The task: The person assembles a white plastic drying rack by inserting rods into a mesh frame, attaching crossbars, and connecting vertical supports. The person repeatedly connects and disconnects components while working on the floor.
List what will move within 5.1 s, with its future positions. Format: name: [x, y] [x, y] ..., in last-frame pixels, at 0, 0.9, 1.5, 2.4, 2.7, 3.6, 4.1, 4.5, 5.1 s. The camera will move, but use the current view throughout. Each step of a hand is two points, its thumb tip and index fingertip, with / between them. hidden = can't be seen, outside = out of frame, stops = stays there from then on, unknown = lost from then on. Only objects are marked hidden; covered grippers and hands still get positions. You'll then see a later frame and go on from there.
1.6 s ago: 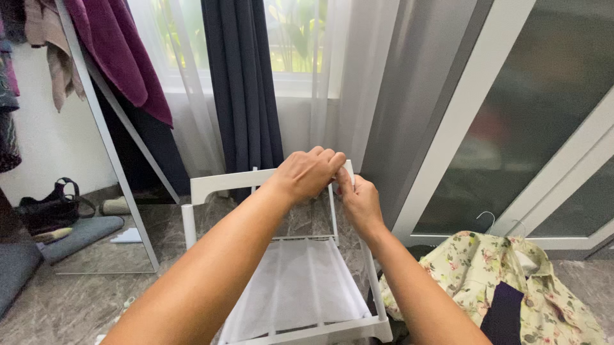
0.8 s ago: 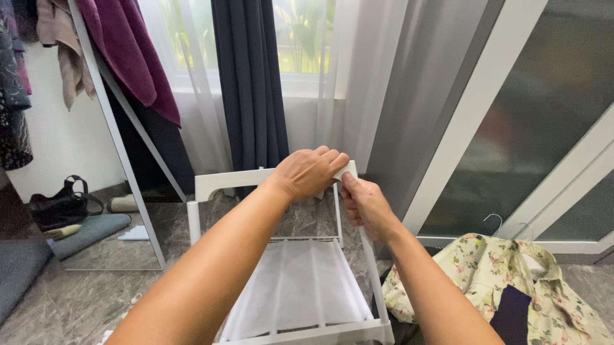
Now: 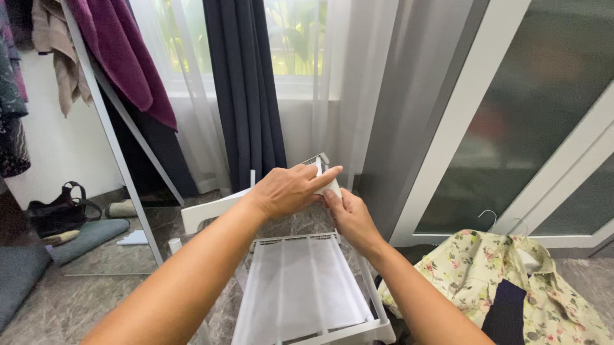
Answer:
white fabric shelf panel with rods: [269, 187] [256, 186] [269, 200] [283, 213] [286, 214] [292, 190] [286, 198] [287, 204] [281, 216]
white rack base with upright poles: [302, 286] [288, 291] [283, 296] [286, 311] [286, 311] [288, 294] [283, 296] [283, 301] [276, 317]
white plastic end crossbar: [259, 196] [255, 190] [253, 237] [279, 280] [290, 276] [290, 249] [287, 249] [285, 267] [257, 286]
left hand: [320, 197]/[337, 167] [318, 195]/[335, 166] [296, 244]/[307, 222] [241, 247]/[221, 248] [237, 258]/[227, 263] [233, 222]/[238, 229] [233, 229]/[233, 235] [231, 249]/[231, 246] [217, 266]/[183, 274]
right hand: [328, 191]/[323, 204] [328, 184]/[335, 206] [319, 225]/[309, 251] [316, 235]/[314, 240] [318, 232]/[315, 237] [336, 223]/[330, 235] [333, 223]/[328, 233] [326, 239]/[326, 246] [304, 249]/[307, 250]

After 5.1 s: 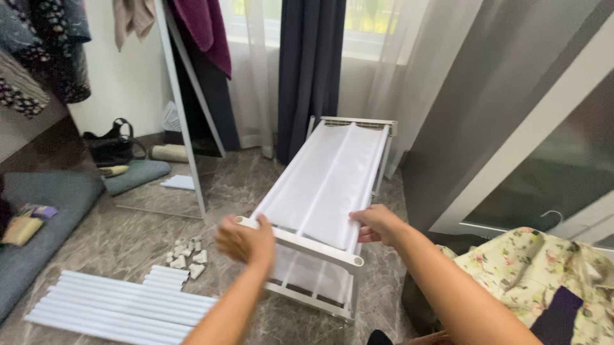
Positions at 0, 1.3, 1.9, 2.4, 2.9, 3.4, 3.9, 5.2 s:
white fabric shelf panel with rods: [331, 177] [299, 192] [303, 186] [307, 180] [307, 183] [302, 191] [304, 194] [366, 138]
white rack base with upright poles: [315, 275] [331, 248] [352, 240] [343, 245] [345, 247] [339, 247] [325, 253] [316, 243]
white plastic end crossbar: [300, 242] [207, 215] [212, 203] [212, 208] [214, 209] [208, 211] [214, 212] [313, 136]
left hand: [263, 217]/[231, 219] [359, 211]/[363, 193] [374, 193]/[390, 172] [374, 195]/[396, 175] [380, 213]/[388, 174] [345, 209]/[370, 189] [347, 202]/[345, 177] [328, 128]/[338, 142]
right hand: [351, 215]/[353, 216] [425, 192]/[438, 175] [430, 176]/[438, 171] [438, 165]/[429, 170] [439, 173]/[430, 178] [430, 181]/[421, 184] [420, 169]/[419, 168] [353, 169]/[351, 179]

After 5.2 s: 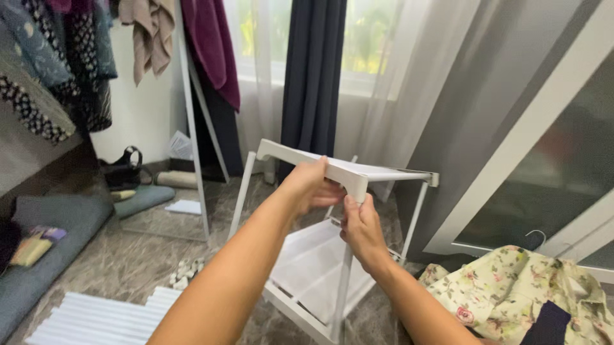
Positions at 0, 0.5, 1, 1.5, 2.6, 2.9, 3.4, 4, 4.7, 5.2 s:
white fabric shelf panel with rods: [360, 169] [351, 158] [346, 162] [352, 157] [351, 162] [352, 159] [353, 160] [351, 158] [352, 156] [319, 139]
white rack base with upright poles: [317, 266] [399, 278] [380, 257] [341, 213] [317, 203] [325, 205] [321, 205] [329, 202] [337, 217] [339, 241]
white plastic end crossbar: [312, 167] [292, 192] [288, 196] [288, 187] [288, 189] [288, 187] [289, 189] [294, 186] [295, 187] [264, 164]
left hand: [326, 160]/[334, 173] [341, 190]/[339, 168] [344, 187]/[344, 171] [334, 184]/[341, 169] [339, 182]/[337, 167] [342, 179]/[339, 168] [342, 181]/[342, 169] [346, 179]/[343, 169] [345, 179]/[343, 168] [299, 139]/[287, 139]
right hand: [349, 197]/[347, 206] [349, 191]/[350, 197] [339, 189]/[348, 201] [355, 196]/[356, 219] [347, 185]/[343, 204] [347, 181]/[346, 203] [348, 182]/[353, 207] [349, 182]/[352, 207] [346, 186]/[352, 211] [336, 218]/[349, 233]

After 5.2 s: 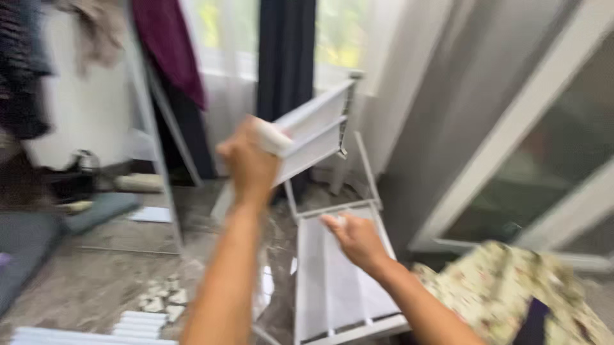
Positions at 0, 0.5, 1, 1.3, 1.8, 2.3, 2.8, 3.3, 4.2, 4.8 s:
white fabric shelf panel with rods: [307, 134] [337, 165] [334, 174] [329, 176] [345, 199] [340, 151] [346, 151] [370, 139] [330, 223] [331, 230]
white rack base with upright poles: [341, 273] [324, 261] [339, 306] stops
white plastic end crossbar: [248, 163] [270, 196] [279, 202] [281, 201] [315, 220] [330, 235] [342, 258] [347, 253] [341, 154] [336, 155]
left hand: [285, 135]/[272, 135] [321, 175]/[313, 168] [336, 190]/[327, 185] [328, 212]/[337, 206] [305, 238]/[307, 187] [264, 232]/[259, 206] [292, 211]/[293, 203] [306, 202]/[304, 187] [289, 180]/[289, 176] [370, 178]/[369, 147]
right hand: [326, 219]/[340, 232] [358, 210]/[358, 229] [351, 252]/[359, 254] [370, 187]/[352, 202] [362, 189]/[356, 191] [378, 186]/[367, 178] [391, 211]/[379, 194] [403, 216]/[395, 202] [379, 200]/[375, 199] [391, 172]/[386, 168]

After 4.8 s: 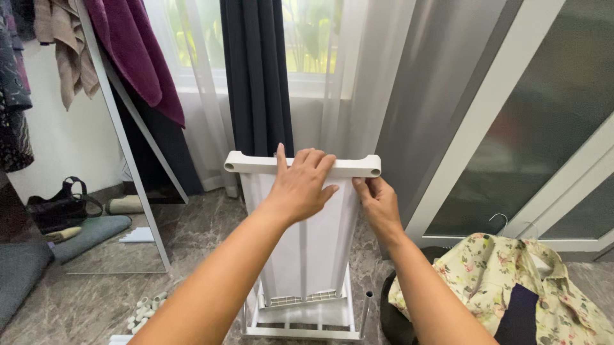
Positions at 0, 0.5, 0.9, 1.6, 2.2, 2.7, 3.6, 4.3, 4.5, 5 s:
white fabric shelf panel with rods: [302, 240] [303, 241] [302, 241] [309, 242] [309, 244] [303, 236] [304, 248] [303, 259] [301, 259] [291, 252]
white plastic end crossbar: [302, 166] [300, 166] [297, 166] [287, 164] [281, 162] [296, 160] [303, 166] [306, 168] [306, 168] [281, 159]
left hand: [335, 186]/[331, 155] [331, 183]/[329, 163] [347, 186]/[344, 168] [340, 173]/[329, 157] [336, 170]/[320, 152] [298, 180]/[290, 155] [303, 177]/[297, 162] [319, 179]/[294, 173] [321, 176]/[293, 174] [295, 161]/[274, 160]
right hand: [356, 178]/[353, 175] [355, 182]/[353, 178] [359, 179]/[348, 172] [348, 172]/[339, 169] [344, 164]/[333, 159] [356, 166]/[347, 165] [308, 179]/[303, 178] [306, 183]/[304, 184] [305, 183]/[303, 186] [289, 178]/[287, 167]

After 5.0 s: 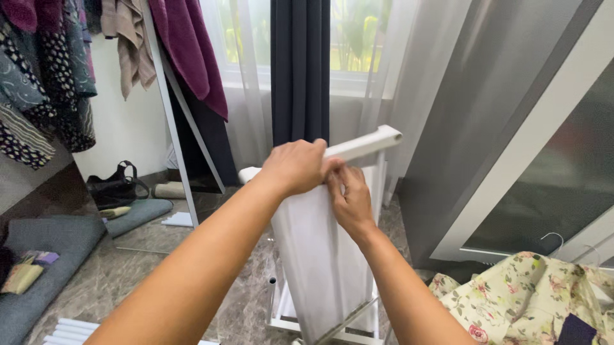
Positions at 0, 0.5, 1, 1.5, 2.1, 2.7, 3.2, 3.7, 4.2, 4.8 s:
white fabric shelf panel with rods: [328, 249] [298, 181] [319, 219] [303, 234] [270, 206] [297, 241] [332, 237] [361, 228] [350, 238] [360, 244]
white plastic end crossbar: [324, 156] [250, 123] [224, 198] [189, 223] [178, 185] [302, 176] [363, 172] [401, 174] [404, 135] [384, 159]
left hand: [339, 159]/[317, 157] [251, 127]/[239, 146] [223, 184]/[230, 204] [188, 206]/[199, 227] [178, 182]/[184, 205] [318, 185]/[295, 175] [298, 177]/[297, 171] [336, 171]/[337, 162] [331, 170]/[335, 174] [355, 192]/[345, 179]
right hand: [330, 176]/[328, 165] [300, 174]/[295, 158] [230, 205]/[227, 193] [196, 225]/[201, 222] [189, 202]/[194, 199] [325, 191]/[317, 162] [371, 186]/[370, 166] [335, 163]/[341, 151] [367, 120]/[368, 115] [319, 156]/[329, 151]

